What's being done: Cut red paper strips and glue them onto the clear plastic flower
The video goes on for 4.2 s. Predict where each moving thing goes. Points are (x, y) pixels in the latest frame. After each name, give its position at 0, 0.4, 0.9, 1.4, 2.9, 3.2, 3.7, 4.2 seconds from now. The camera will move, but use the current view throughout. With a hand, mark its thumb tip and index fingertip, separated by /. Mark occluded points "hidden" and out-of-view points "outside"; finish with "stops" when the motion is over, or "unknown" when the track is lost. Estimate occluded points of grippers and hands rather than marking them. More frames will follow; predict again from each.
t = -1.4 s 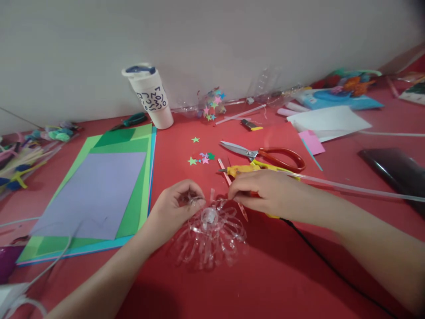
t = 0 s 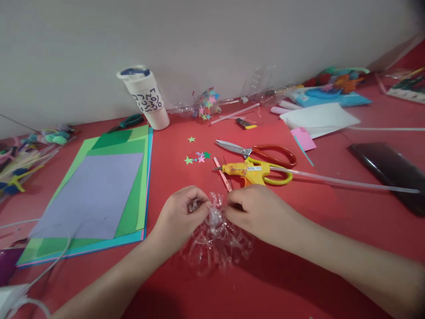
clear plastic flower: (216, 229) (214, 225) (216, 231) (215, 237) stops
thin pale wire: hidden hidden hidden (200, 227) (217, 206) (220, 201) (222, 199) (222, 203)
left hand: (205, 203)/(206, 209) (201, 204)/(201, 211) (202, 215)/(199, 216) (218, 210)/(221, 202) (206, 209)/(211, 215) (205, 207)/(214, 213) (205, 209)/(211, 213) (206, 208)/(206, 211)
right hand: (229, 208)/(246, 218) (238, 200)/(227, 204) (237, 202)/(227, 205) (238, 205)/(228, 212) (220, 204)/(219, 208) (233, 197)/(227, 206) (237, 195)/(235, 202) (239, 201)/(237, 207)

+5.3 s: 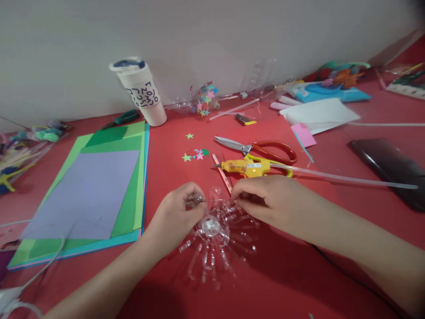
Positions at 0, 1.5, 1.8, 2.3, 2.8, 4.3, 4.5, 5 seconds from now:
clear plastic flower: (212, 230) (211, 222) (209, 226) (207, 223) (209, 226) (209, 230) (209, 229) (211, 217)
thin pale wire: (222, 202) (219, 199) (212, 209) hidden hidden (214, 197) (217, 192) (211, 189)
left hand: (204, 205)/(202, 208) (200, 210)/(190, 215) (181, 198)/(182, 195) (205, 197)/(211, 195) (205, 191)/(201, 198) (198, 198)/(206, 190) (201, 197)/(208, 192) (196, 192)/(203, 195)
right hand: (242, 199)/(236, 206) (239, 195)/(229, 200) (238, 196)/(225, 207) (225, 183)/(218, 190) (232, 185)/(232, 193) (240, 205)/(231, 212) (241, 194)/(233, 200) (237, 193)/(229, 202)

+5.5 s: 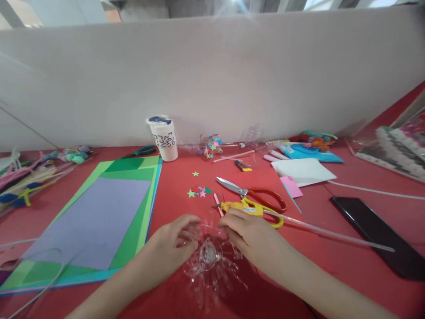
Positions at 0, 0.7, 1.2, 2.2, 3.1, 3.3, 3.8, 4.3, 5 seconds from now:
thin pale wire: (209, 226) (218, 227) (224, 227) (219, 230) (218, 223) (215, 227) (210, 225) (207, 226) (213, 220)
left hand: (194, 241)/(203, 225) (208, 233)/(220, 231) (215, 228)/(213, 232) (216, 233)/(222, 234) (207, 225)/(204, 222) (204, 223)/(200, 221) (197, 243)/(195, 218) (207, 287)/(188, 223) (202, 264)/(211, 231)
right hand: (229, 229)/(222, 235) (230, 226)/(221, 232) (237, 226)/(235, 233) (235, 237)/(240, 250) (237, 230)/(236, 238) (235, 234)/(239, 249) (228, 229)/(231, 239) (226, 229)/(230, 238) (226, 225)/(231, 235)

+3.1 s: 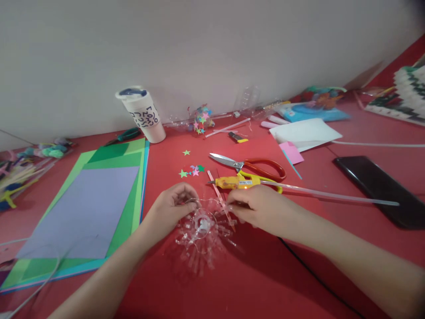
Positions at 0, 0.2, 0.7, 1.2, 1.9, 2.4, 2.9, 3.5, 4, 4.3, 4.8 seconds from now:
thin pale wire: (211, 200) (208, 205) (202, 204) (198, 206) (205, 199) (207, 198) (205, 197) (201, 199) (197, 202) (202, 202) (205, 200)
left hand: (198, 204)/(195, 202) (195, 203)/(191, 201) (187, 225)/(184, 199) (203, 263)/(173, 206) (196, 243)/(201, 211) (197, 247)/(202, 217) (191, 241)/(200, 233) (182, 245)/(175, 220) (189, 236)/(180, 203) (194, 219)/(188, 196) (192, 225)/(192, 189)
right hand: (232, 205)/(231, 212) (229, 210)/(235, 223) (221, 205)/(225, 215) (220, 206)/(223, 215) (220, 202)/(225, 211) (220, 200)/(223, 209) (219, 198)/(223, 207) (222, 197)/(227, 206) (221, 199)/(227, 209) (224, 206)/(228, 217) (230, 205)/(234, 214)

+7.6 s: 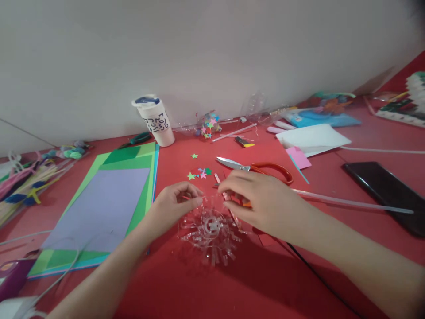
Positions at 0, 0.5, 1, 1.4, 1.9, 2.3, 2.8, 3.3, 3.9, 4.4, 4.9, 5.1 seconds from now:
thin pale wire: (207, 197) (212, 198) (217, 205) (216, 207) (215, 206) (217, 205) (218, 211) (219, 214) hidden hidden hidden hidden
left hand: (204, 198)/(197, 204) (214, 199)/(221, 184) (213, 201)/(215, 198) (209, 204)/(208, 204) (208, 207)/(208, 209) (209, 204)/(207, 209) (214, 205)/(210, 210) (218, 207)/(214, 213) (214, 207)/(215, 211) (215, 206)/(215, 211) (216, 207)/(215, 213) (215, 209)/(216, 215)
right hand: (229, 198)/(226, 200) (225, 200)/(225, 208) (234, 208)/(232, 216) (233, 208)/(233, 217) (230, 204)/(227, 210) (231, 208)/(228, 213) (232, 205)/(226, 214) (231, 212)/(224, 216) (228, 215)/(228, 224) (224, 221)/(223, 226) (225, 222)/(229, 227) (223, 223)/(225, 228)

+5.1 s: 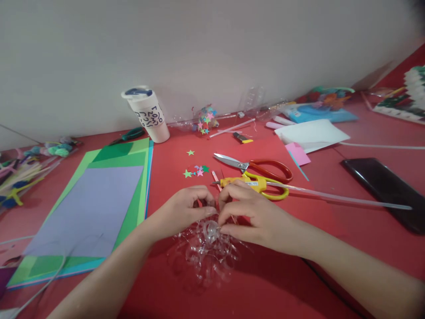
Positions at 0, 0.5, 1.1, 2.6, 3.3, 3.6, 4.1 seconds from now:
right hand: (220, 225)/(222, 230) (220, 223)/(224, 228) (225, 219)/(224, 224) (221, 215)/(228, 220) (231, 214)/(228, 217) (228, 215)/(228, 225) (227, 217)/(232, 226)

